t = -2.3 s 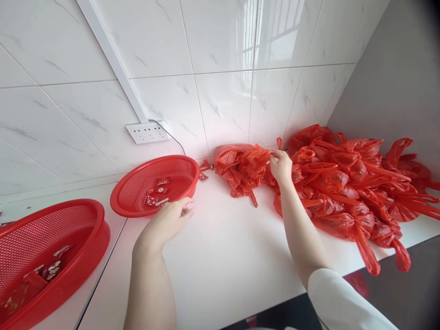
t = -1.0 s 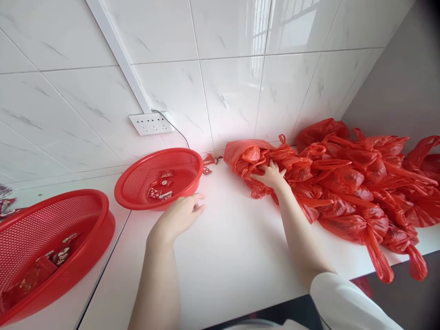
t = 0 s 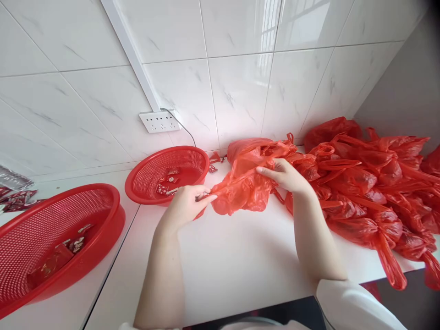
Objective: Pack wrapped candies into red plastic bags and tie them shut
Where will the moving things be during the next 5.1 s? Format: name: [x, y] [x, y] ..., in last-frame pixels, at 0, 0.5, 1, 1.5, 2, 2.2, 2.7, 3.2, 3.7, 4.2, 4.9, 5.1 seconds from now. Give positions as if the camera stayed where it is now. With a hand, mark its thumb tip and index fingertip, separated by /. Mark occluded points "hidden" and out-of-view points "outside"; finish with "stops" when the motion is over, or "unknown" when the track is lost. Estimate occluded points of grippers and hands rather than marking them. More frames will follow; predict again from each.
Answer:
red plastic bag: [242, 188] [220, 210] [226, 213] [226, 209] [223, 217] [220, 220] [224, 222] [210, 228] stops
red plastic colander basket: [167, 175] [167, 175] [167, 175] [167, 175] [167, 175] [167, 175] [167, 175] [168, 177] [164, 157] [200, 156] [192, 156] [189, 158]
red candy with white dots: hidden hidden hidden hidden hidden hidden hidden hidden [153, 172] [186, 187] [192, 195] [191, 195]
red and white wrapped candy: [173, 191] [173, 191] [173, 191] [173, 191] [173, 191] [173, 191] [173, 191] [173, 193] [169, 183] [201, 197] [211, 209] [215, 215]
dark red wrapped candy: [173, 171] [173, 171] [173, 171] [173, 171] [173, 171] [173, 171] [173, 171] [173, 174] [169, 138] [189, 158] [215, 184] [213, 184]
red and gold wrapped candy: hidden hidden hidden hidden hidden hidden hidden hidden [152, 152] [200, 188] [196, 187] [194, 187]
left hand: [217, 195]/[213, 200] [215, 195]/[219, 195] [208, 225]/[207, 237] [216, 208]/[214, 216] [204, 228]/[208, 216] [204, 228]/[210, 210] [214, 234]/[216, 224] [168, 190]/[188, 193] [178, 202]/[180, 197] [198, 207]/[199, 199] [195, 206]/[195, 201] [195, 205]/[196, 200]
right hand: [258, 171]/[261, 175] [246, 185]/[243, 189] [240, 214]/[239, 216] [256, 216]/[248, 210] [254, 208]/[249, 214] [232, 215]/[228, 218] [247, 220]/[245, 216] [224, 225]/[220, 223] [208, 216]/[201, 213] [210, 205]/[204, 196] [216, 207]/[208, 210] [217, 213]/[213, 212]

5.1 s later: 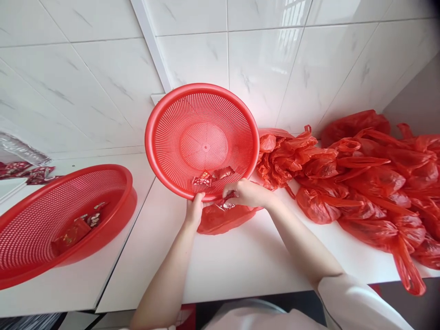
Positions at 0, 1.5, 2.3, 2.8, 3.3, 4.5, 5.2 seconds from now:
red plastic colander basket: [202, 143] [205, 137] [201, 145] [217, 145] [207, 150] [206, 106] [235, 109]
red plastic colander basket: [63, 224] [63, 224] [63, 224] [63, 224] [63, 224] [63, 224] [101, 202]
red candy with white dots: [201, 182] [207, 183] [221, 187] hidden hidden hidden hidden
dark red wrapped candy: [224, 172] hidden hidden hidden hidden [221, 207] [221, 207]
red and gold wrapped candy: [205, 174] [206, 173] [208, 181] [216, 180] hidden hidden hidden
left hand: [205, 192]/[206, 187] [202, 193]/[203, 186] [200, 192]/[202, 188] [207, 195]/[209, 189] [202, 193]/[204, 190] [157, 207]/[139, 198] [134, 228]/[103, 237]
right hand: [228, 201]/[224, 200] [222, 190]/[217, 183] [223, 194]/[231, 202] [220, 187]/[220, 181] [225, 201]/[210, 199] [248, 166]/[252, 154] [267, 157]/[272, 144]

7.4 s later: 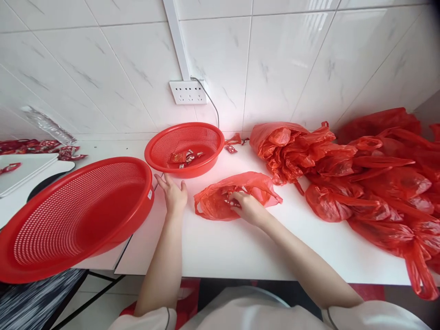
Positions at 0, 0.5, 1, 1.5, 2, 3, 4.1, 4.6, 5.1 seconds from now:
red plastic bag: [232, 195] [232, 195] [232, 195] [232, 195] [233, 197] [247, 207] [239, 199] [248, 196] [249, 189]
red candy with white dots: [232, 201] [249, 186] [241, 190] [242, 192] [245, 140] stops
left hand: [192, 181]/[178, 173] [229, 179]/[231, 190] [238, 193]/[239, 197] [237, 193]/[233, 203] [209, 180]/[209, 185] [266, 184]/[264, 154] [242, 150]/[264, 158] [257, 167]/[253, 156] [246, 157]/[255, 157]
right hand: [234, 208]/[229, 203] [249, 189]/[249, 182] [243, 195]/[241, 184] [243, 194]/[241, 193] [249, 160]/[250, 151] [278, 165]/[270, 164] [293, 204]/[290, 210] [256, 152]/[242, 149] [257, 163]/[251, 164]

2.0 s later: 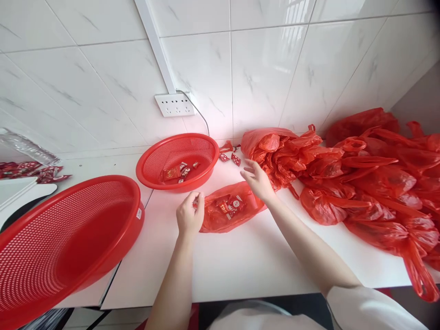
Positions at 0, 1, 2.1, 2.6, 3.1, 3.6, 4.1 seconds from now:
red plastic bag: [229, 207] [243, 222] [235, 211] [243, 207] [244, 199] [245, 222] [243, 194]
left hand: [202, 194]/[203, 199] [256, 204]/[252, 169] [231, 163]/[255, 169] [247, 182]/[243, 169] [233, 175]/[244, 172] [240, 173]/[245, 178] [218, 173]/[219, 162]
right hand: [241, 170]/[242, 160] [265, 185]/[257, 184] [286, 220]/[284, 227] [246, 165]/[232, 161] [246, 177]/[242, 177] [255, 176]/[250, 172] [274, 146]/[272, 149]

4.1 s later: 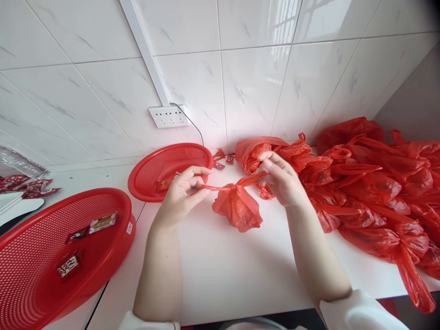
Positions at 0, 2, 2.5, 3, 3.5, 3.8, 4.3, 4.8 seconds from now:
red plastic bag: [237, 206] [257, 224] [286, 207] [381, 174] hidden hidden hidden hidden
red plastic bag: hidden hidden hidden hidden [272, 176] [269, 179] [236, 159] [218, 177]
left hand: [209, 188]/[210, 176] [224, 206]/[224, 201] [218, 202]/[217, 194] [213, 201]/[214, 196] [223, 206]/[222, 202] [224, 202]/[223, 199] [227, 176]/[225, 162] [197, 165]/[208, 165]

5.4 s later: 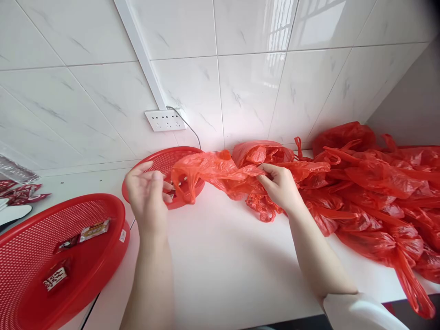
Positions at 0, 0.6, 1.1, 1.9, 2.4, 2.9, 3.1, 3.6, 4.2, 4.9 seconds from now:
red plastic bag: [217, 174] [241, 218] [249, 209] [222, 225] [228, 218] [225, 224] [220, 230] stops
red plastic colander basket: [165, 177] [165, 177] [165, 177] [165, 177] [165, 177] [169, 177] [166, 178] [187, 154] [205, 156] [188, 155]
candy with white label: hidden hidden hidden hidden hidden [171, 195] [169, 200] [197, 183] [207, 196] [199, 195]
dark red wrapped candy: hidden hidden hidden hidden hidden hidden hidden [214, 190] [221, 202] [221, 206]
right hand: [262, 177]/[262, 182] [258, 193]/[272, 201] [256, 235]/[239, 249] [239, 216]/[232, 217] [247, 224]/[235, 205] [239, 202]/[233, 194] [239, 205]/[234, 199] [234, 202]/[226, 196] [222, 212]/[216, 201] [221, 211]/[216, 210]

